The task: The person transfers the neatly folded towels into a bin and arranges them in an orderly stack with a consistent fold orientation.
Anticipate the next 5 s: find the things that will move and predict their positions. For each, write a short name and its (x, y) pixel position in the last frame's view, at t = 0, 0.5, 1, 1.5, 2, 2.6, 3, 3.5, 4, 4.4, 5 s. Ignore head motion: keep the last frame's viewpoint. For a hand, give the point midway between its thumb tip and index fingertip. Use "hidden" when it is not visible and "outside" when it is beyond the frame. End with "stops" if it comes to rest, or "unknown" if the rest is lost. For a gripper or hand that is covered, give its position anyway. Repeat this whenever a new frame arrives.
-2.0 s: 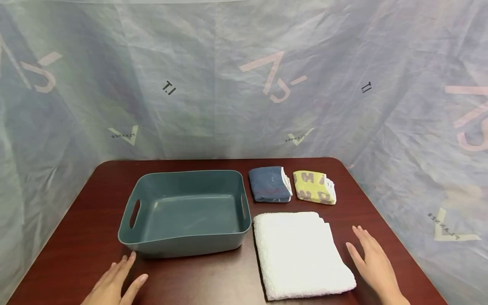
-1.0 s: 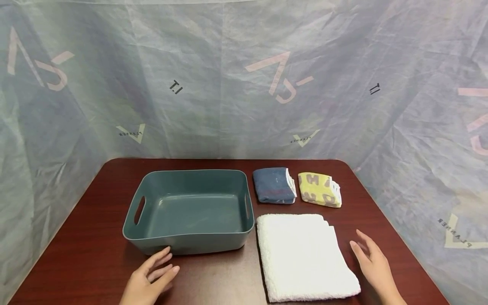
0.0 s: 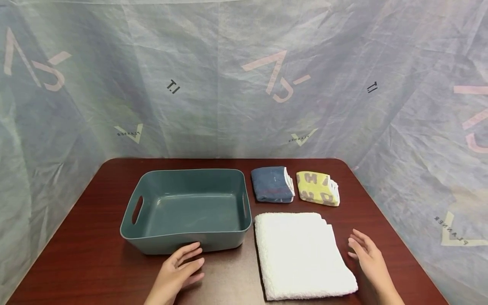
left hand: (201, 251) (211, 250) (226, 250) (239, 251) (247, 250) (256, 249) (260, 250) (265, 246) (268, 245) stops
right hand: (354, 234) (351, 232) (351, 232) (351, 233) (351, 233) (347, 234) (345, 235) (336, 239) (330, 239) stops

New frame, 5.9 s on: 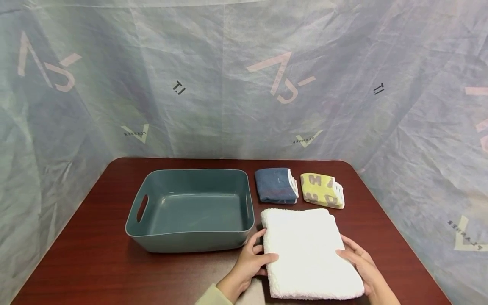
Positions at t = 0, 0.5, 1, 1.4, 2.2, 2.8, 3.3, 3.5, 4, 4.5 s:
folded white towel: (307, 254) (308, 253) (309, 252) (310, 251) (312, 250) (314, 250) (314, 249) stops
left hand: (272, 242) (273, 241) (273, 240) (274, 239) (276, 238) (278, 238) (278, 236) stops
right hand: (339, 243) (339, 242) (341, 241) (343, 241) (344, 240) (346, 241) (348, 241) (348, 240) (350, 239) (351, 237)

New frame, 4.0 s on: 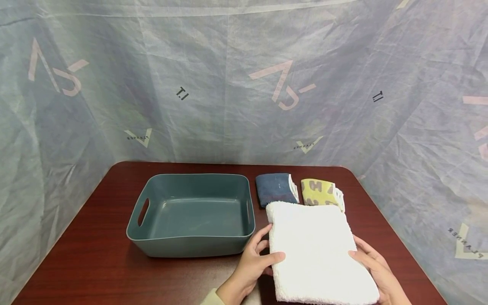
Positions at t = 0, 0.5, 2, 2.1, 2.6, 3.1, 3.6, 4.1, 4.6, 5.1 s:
folded white towel: (316, 252) (317, 251) (312, 241) (312, 241) (312, 238) (311, 235) (309, 231) (306, 226) (303, 222) (301, 220)
left hand: (279, 239) (278, 237) (272, 227) (272, 227) (272, 224) (270, 220) (268, 215) (264, 212) (262, 207) (259, 205)
right hand: (351, 244) (352, 242) (348, 232) (348, 232) (349, 230) (348, 227) (345, 222) (344, 218) (342, 214) (341, 212)

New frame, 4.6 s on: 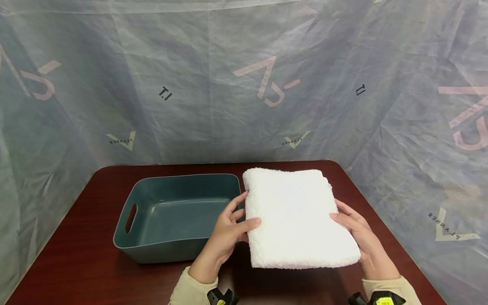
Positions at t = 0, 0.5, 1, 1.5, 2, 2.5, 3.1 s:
folded white towel: (295, 218) (293, 216) (290, 214) (287, 212) (282, 211) (275, 209) (271, 208)
left hand: (253, 206) (251, 203) (248, 201) (245, 199) (240, 198) (234, 197) (229, 195)
right hand: (332, 207) (331, 206) (327, 205) (324, 203) (318, 201) (312, 198) (308, 196)

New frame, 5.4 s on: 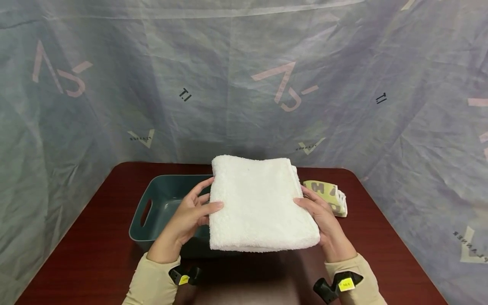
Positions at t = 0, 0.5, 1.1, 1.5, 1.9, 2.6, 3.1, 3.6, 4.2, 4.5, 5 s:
folded white towel: (259, 203) (253, 199) (246, 195) (240, 193) (234, 192) (226, 191) (221, 190) (215, 189) (211, 189) (209, 189) (205, 192)
left hand: (218, 191) (213, 187) (205, 182) (200, 181) (195, 181) (188, 180) (183, 179) (177, 177) (174, 177) (173, 177) (171, 180)
right hand: (296, 192) (291, 188) (283, 183) (277, 181) (272, 179) (264, 177) (258, 175) (252, 176) (248, 176) (246, 176) (242, 179)

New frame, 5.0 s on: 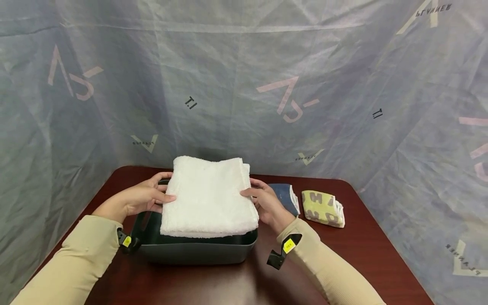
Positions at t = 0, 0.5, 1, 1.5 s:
folded white towel: (208, 197) (206, 201) (205, 205) (204, 207)
left hand: (175, 185) (174, 189) (173, 195) (172, 198)
right hand: (244, 185) (241, 190) (239, 194) (240, 195)

